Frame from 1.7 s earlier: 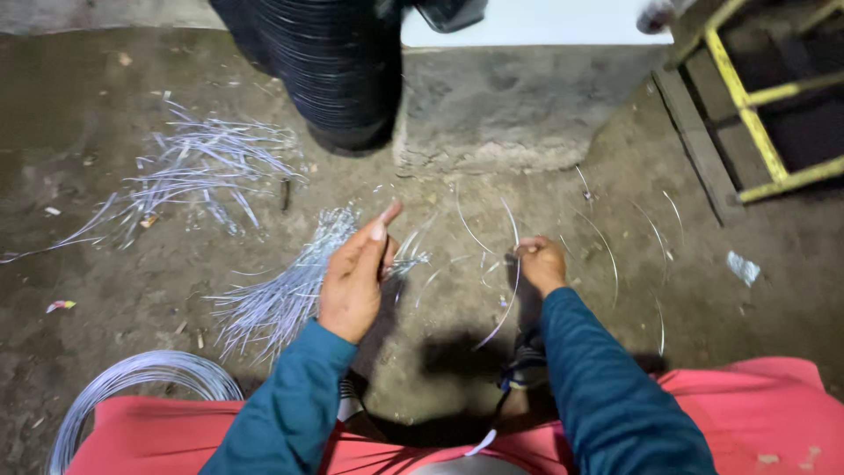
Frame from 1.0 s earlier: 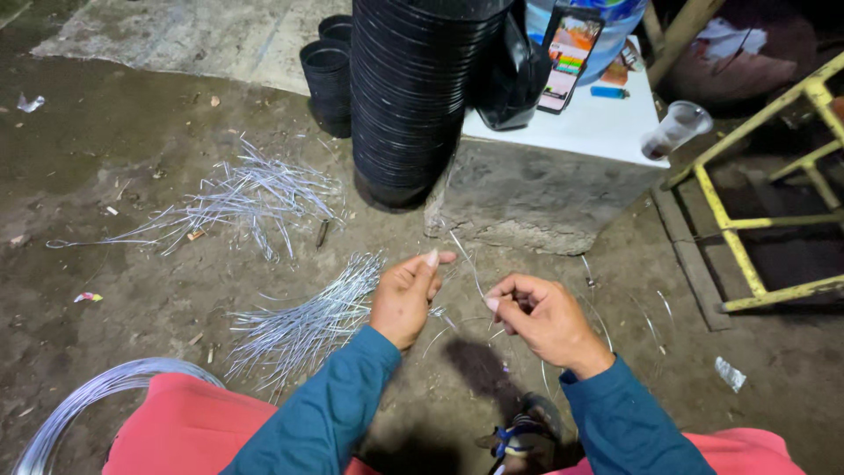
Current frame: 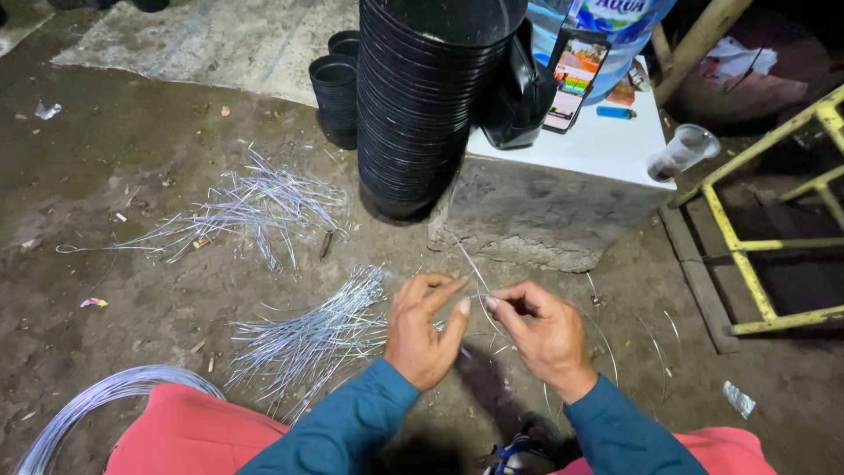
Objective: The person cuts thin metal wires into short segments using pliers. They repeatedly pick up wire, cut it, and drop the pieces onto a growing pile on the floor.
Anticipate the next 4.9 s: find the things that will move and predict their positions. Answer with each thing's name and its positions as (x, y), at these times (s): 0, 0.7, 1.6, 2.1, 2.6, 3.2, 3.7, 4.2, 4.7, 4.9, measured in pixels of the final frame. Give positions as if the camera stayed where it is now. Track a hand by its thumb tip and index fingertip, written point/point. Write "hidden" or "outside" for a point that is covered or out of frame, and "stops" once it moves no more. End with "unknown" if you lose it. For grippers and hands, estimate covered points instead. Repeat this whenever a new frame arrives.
bunch of straight thin wires: (448, 301) (331, 223) (313, 226) (315, 229) (297, 235) (335, 271) (452, 341) (462, 352) (466, 349) (457, 334)
long curved thin wire: (485, 293) (431, 367) (456, 384) (453, 390) (445, 373) (461, 347) (480, 343) (487, 349) (496, 347) (497, 332)
left hand: (464, 311)/(462, 282) (348, 260)/(350, 254) (323, 244)/(333, 231) (323, 245)/(333, 231) (303, 245)/(318, 236) (316, 250)/(327, 240) (471, 346)/(463, 338) (472, 356)/(476, 359) (478, 356)/(482, 359) (471, 342)/(474, 340)
right hand: (493, 304)/(495, 299) (435, 383)/(437, 383) (465, 396)/(470, 399) (461, 401)/(467, 408) (451, 387)/(449, 364) (471, 351)/(468, 347) (489, 348)/(485, 340) (498, 353)/(494, 343) (508, 349)/(503, 340) (513, 337)/(516, 317)

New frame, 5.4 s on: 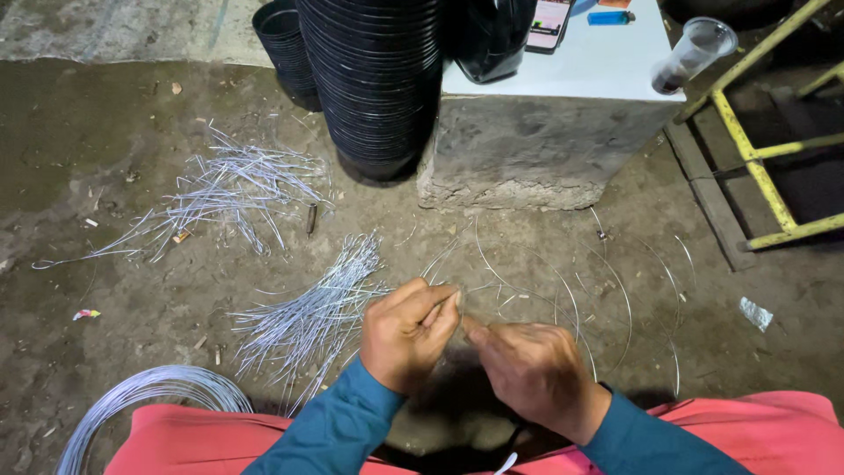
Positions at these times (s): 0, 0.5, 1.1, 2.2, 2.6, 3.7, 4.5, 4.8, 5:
bunch of straight thin wires: (446, 301) (456, 331) (464, 339) (451, 334) (447, 318) (440, 298) (463, 315) (470, 317) (466, 296)
long curved thin wire: (464, 314) (509, 324) (510, 338) (490, 331) (474, 342) (463, 325) (487, 291) (497, 294) (528, 286)
left hand: (453, 300)/(453, 289) (475, 340)/(479, 330) (481, 346)/(485, 339) (465, 337)/(464, 330) (460, 323)/(458, 320) (453, 306)/(458, 310) (474, 323)/(467, 309) (477, 329)/(471, 324) (444, 309)/(448, 303)
right hand: (482, 347)/(466, 324) (490, 282)/(485, 280) (516, 293)/(514, 290) (514, 324)/(510, 322) (492, 374)/(490, 367) (484, 352)/(480, 343) (505, 287)/(491, 296) (525, 285)/(517, 303) (567, 280)/(570, 298)

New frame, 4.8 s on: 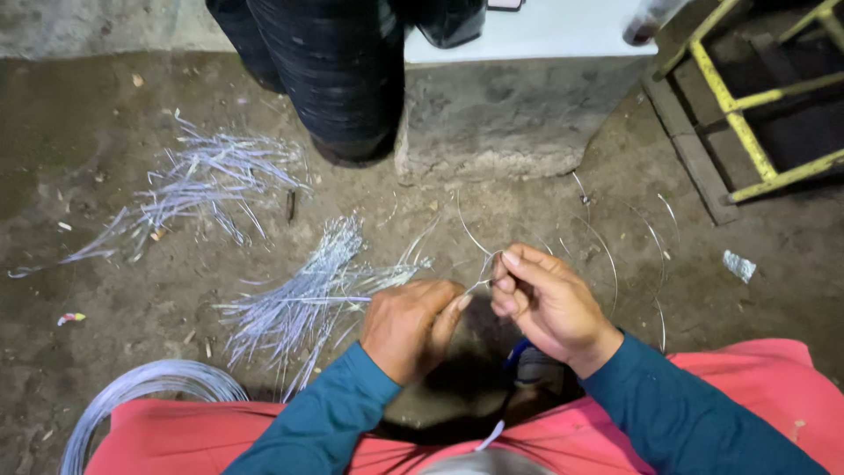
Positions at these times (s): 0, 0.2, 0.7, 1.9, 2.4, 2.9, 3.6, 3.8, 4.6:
bunch of straight thin wires: (459, 293) (454, 272) hidden (372, 183) (374, 188) (369, 196) (397, 201) (383, 205) (400, 199)
long curved thin wire: (485, 268) (518, 257) hidden (517, 262) (556, 244) (553, 227) (599, 244) (594, 214) (558, 251)
pliers with blue and cream handles: (517, 356) (517, 356) (517, 356) (517, 356) (482, 339) (450, 323) (433, 276) (430, 280) (429, 294)
left hand: (466, 304)/(460, 300) (431, 287)/(435, 280) (339, 259)/(343, 254) (415, 277)/(410, 276) (416, 276)/(411, 272) (414, 267)/(406, 259) (434, 281)/(436, 277) (435, 283)/(439, 287) (424, 282)/(425, 273)
right hand: (514, 256)/(506, 276) (559, 249)/(562, 266) unknown

